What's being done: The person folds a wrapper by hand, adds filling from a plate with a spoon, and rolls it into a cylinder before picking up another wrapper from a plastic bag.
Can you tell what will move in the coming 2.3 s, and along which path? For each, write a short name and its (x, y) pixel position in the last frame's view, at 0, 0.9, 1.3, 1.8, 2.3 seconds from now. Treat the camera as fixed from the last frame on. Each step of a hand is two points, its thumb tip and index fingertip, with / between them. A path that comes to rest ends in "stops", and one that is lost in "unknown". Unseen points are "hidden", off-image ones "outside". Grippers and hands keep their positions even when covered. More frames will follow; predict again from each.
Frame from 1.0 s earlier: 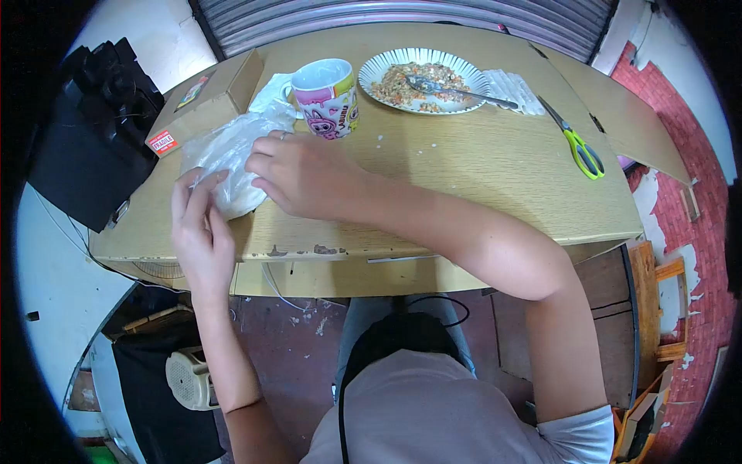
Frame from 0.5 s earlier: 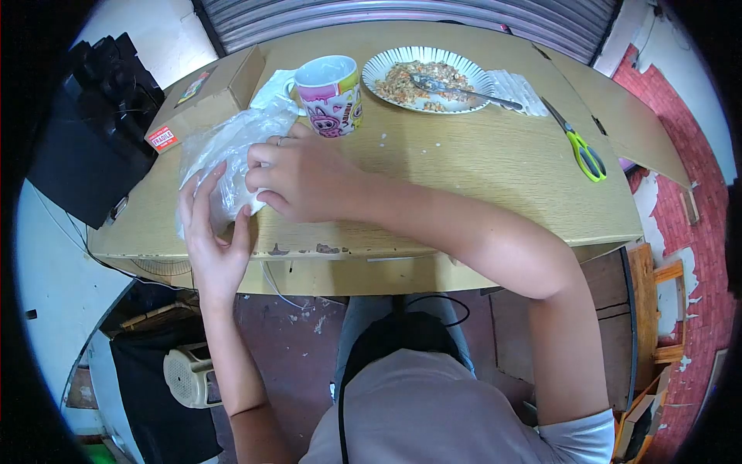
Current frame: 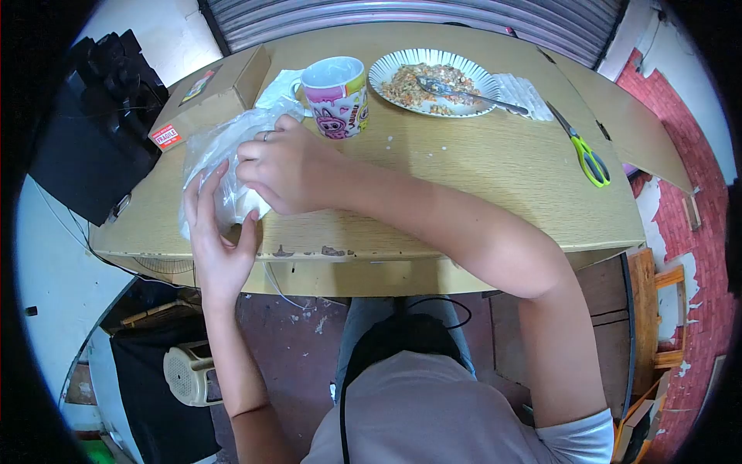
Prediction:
thin white spring roll wrapper: (241, 197) (238, 190) (226, 192) (234, 182) (316, 129)
left hand: (247, 211)/(223, 164) (231, 199)/(208, 164) (226, 191)/(201, 168) (235, 196)/(207, 163) (230, 206)/(209, 166)
right hand: (259, 189)/(257, 182) (246, 185)/(237, 173) (246, 189)/(229, 179) (263, 173)/(252, 174) (348, 44)/(357, 30)

